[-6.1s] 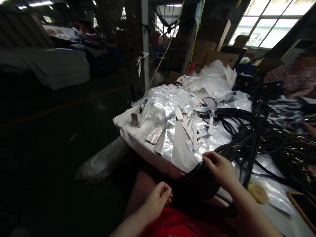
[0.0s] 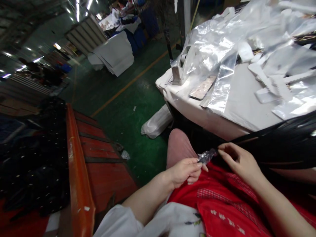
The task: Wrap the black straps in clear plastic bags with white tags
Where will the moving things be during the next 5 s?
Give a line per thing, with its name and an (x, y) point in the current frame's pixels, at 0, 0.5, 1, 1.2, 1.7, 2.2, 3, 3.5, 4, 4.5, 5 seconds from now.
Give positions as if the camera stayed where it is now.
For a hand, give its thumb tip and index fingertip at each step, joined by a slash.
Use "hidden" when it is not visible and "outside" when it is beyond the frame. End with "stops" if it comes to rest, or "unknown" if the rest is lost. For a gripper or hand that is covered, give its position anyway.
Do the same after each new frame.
black strap in clear plastic sleeve: (207, 156) (198, 148) (206, 154) (226, 157) (194, 137) (218, 147) (205, 144) (176, 128) (215, 149) (199, 131) (222, 151)
left hand: (205, 166)/(206, 171) (189, 144)/(190, 156) (203, 133)/(212, 131) (220, 160)/(221, 168) (169, 122)/(172, 137) (210, 147)/(209, 152) (198, 140)/(201, 126) (158, 117)/(169, 108) (214, 154)/(201, 157) (183, 113)/(190, 134) (234, 163)/(222, 161)
right hand: (214, 153)/(214, 151) (207, 158)/(204, 164) (208, 168)/(208, 173) (221, 158)/(227, 165) (208, 156)/(205, 143) (235, 145)/(228, 153) (231, 173)/(222, 177) (218, 174)/(219, 177) (262, 153)/(258, 161) (223, 161)/(216, 151) (253, 169)/(250, 180)

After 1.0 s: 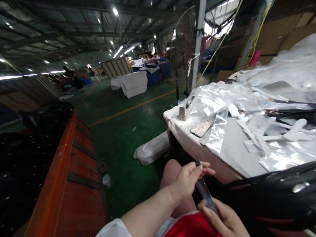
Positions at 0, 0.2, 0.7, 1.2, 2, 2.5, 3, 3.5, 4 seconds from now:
black strap in clear plastic sleeve: (204, 191) (223, 199) (194, 171) (216, 185) (205, 179) (180, 159) (213, 188) (199, 165) (219, 190)
left hand: (203, 168)/(210, 169) (218, 201)/(219, 211) (175, 152)/(177, 166) (209, 183)/(208, 190) (198, 174)/(201, 161) (168, 146)/(177, 140) (212, 191)/(200, 195) (188, 146)/(194, 166) (230, 202)/(219, 201)
right hand: (207, 209)/(206, 216) (219, 199)/(225, 210) (206, 197)/(203, 181) (230, 186)/(225, 196) (228, 215)/(220, 221) (216, 217)/(218, 223) (254, 199)/(253, 209) (221, 204)/(214, 192) (246, 212)/(247, 230)

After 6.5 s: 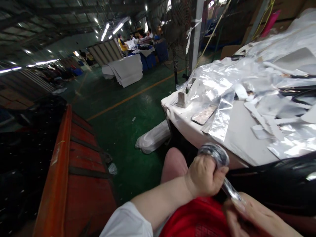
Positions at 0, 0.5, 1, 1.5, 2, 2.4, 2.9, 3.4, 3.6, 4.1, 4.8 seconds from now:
black strap in clear plastic sleeve: (215, 158) (221, 200) (214, 201) (223, 200) (224, 199) (229, 234) (230, 223) (224, 214) (224, 226) outside outside
white paper tag: hidden hidden hidden hidden hidden hidden hidden (265, 116) (267, 122) outside outside
left hand: (221, 165)/(219, 165) (234, 226)/(223, 214) (217, 177)/(220, 208) (217, 174)/(222, 184) (218, 178)/(222, 175) (233, 204)/(238, 212) (233, 213)/(231, 219) (227, 207)/(227, 212) (224, 202)/(229, 213) (231, 211)/(237, 222) (232, 214)/(235, 223)
right hand: (234, 198)/outside (243, 226)/(245, 235) (234, 203)/(230, 211) (227, 198)/(223, 201) (230, 206)/(220, 198) (235, 223)/(223, 222) (252, 202)/(246, 203) (276, 128)/(270, 127) (283, 129)/(283, 134) outside outside

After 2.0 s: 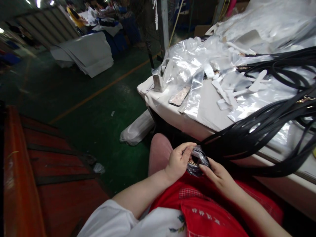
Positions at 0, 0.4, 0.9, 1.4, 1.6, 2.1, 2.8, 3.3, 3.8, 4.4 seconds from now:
black strap in clear plastic sleeve: (197, 161) (202, 185) (204, 178) (200, 173) (199, 181) (204, 189) (204, 190) (200, 190) (199, 196) (209, 199)
white paper tag: hidden hidden hidden (226, 91) (227, 95) (210, 190) (207, 190) (202, 182) (203, 179) (209, 176)
left hand: (192, 147)/(196, 145) (205, 164)/(208, 169) (205, 170)/(205, 175) (201, 167)/(202, 172) (199, 164)/(203, 171) (203, 169)/(208, 175) (204, 171)/(207, 177) (205, 173)/(208, 177) (203, 173)/(208, 180) (216, 189)/(210, 192)
right hand: (201, 165)/(196, 162) (205, 176)/(198, 179) (216, 158)/(213, 160) (234, 99)/(230, 100) (236, 98)/(237, 103) (225, 188)/(236, 198) (216, 194)/(225, 206) (208, 190)/(207, 196) (205, 185)/(206, 187) (210, 174)/(214, 179)

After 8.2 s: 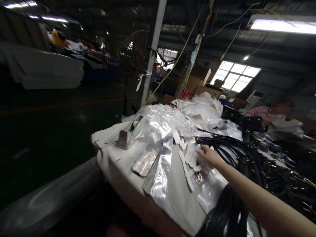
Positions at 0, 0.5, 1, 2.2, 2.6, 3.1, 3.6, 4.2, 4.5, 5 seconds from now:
bundle of black straps: (228, 212) (228, 212) (228, 212) (228, 212) (228, 212) (228, 212) (241, 218) (297, 228) outside outside
right hand: (197, 150)/(199, 147) (183, 154)/(182, 149) (245, 206)/(241, 189) outside outside outside (243, 218)/(233, 206) (225, 211)/(225, 203) (226, 206)/(224, 209) (227, 202)/(226, 201)

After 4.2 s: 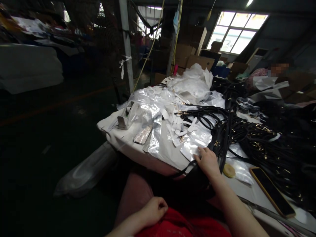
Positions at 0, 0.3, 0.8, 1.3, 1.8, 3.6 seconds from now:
small clear plastic bag: (196, 145) (196, 145) (196, 145) (196, 144) (180, 172) (182, 190)
left hand: (165, 211)/(168, 213) (165, 210)/(167, 211) (165, 211)/(168, 212) (165, 211)/(168, 211) (175, 168)/(180, 173) (174, 195)/(172, 203)
right hand: (196, 154)/(197, 150) (197, 151)/(197, 153) (198, 149)/(199, 150) (202, 145)/(201, 148) (182, 168)/(182, 172) (191, 190)/(189, 193)

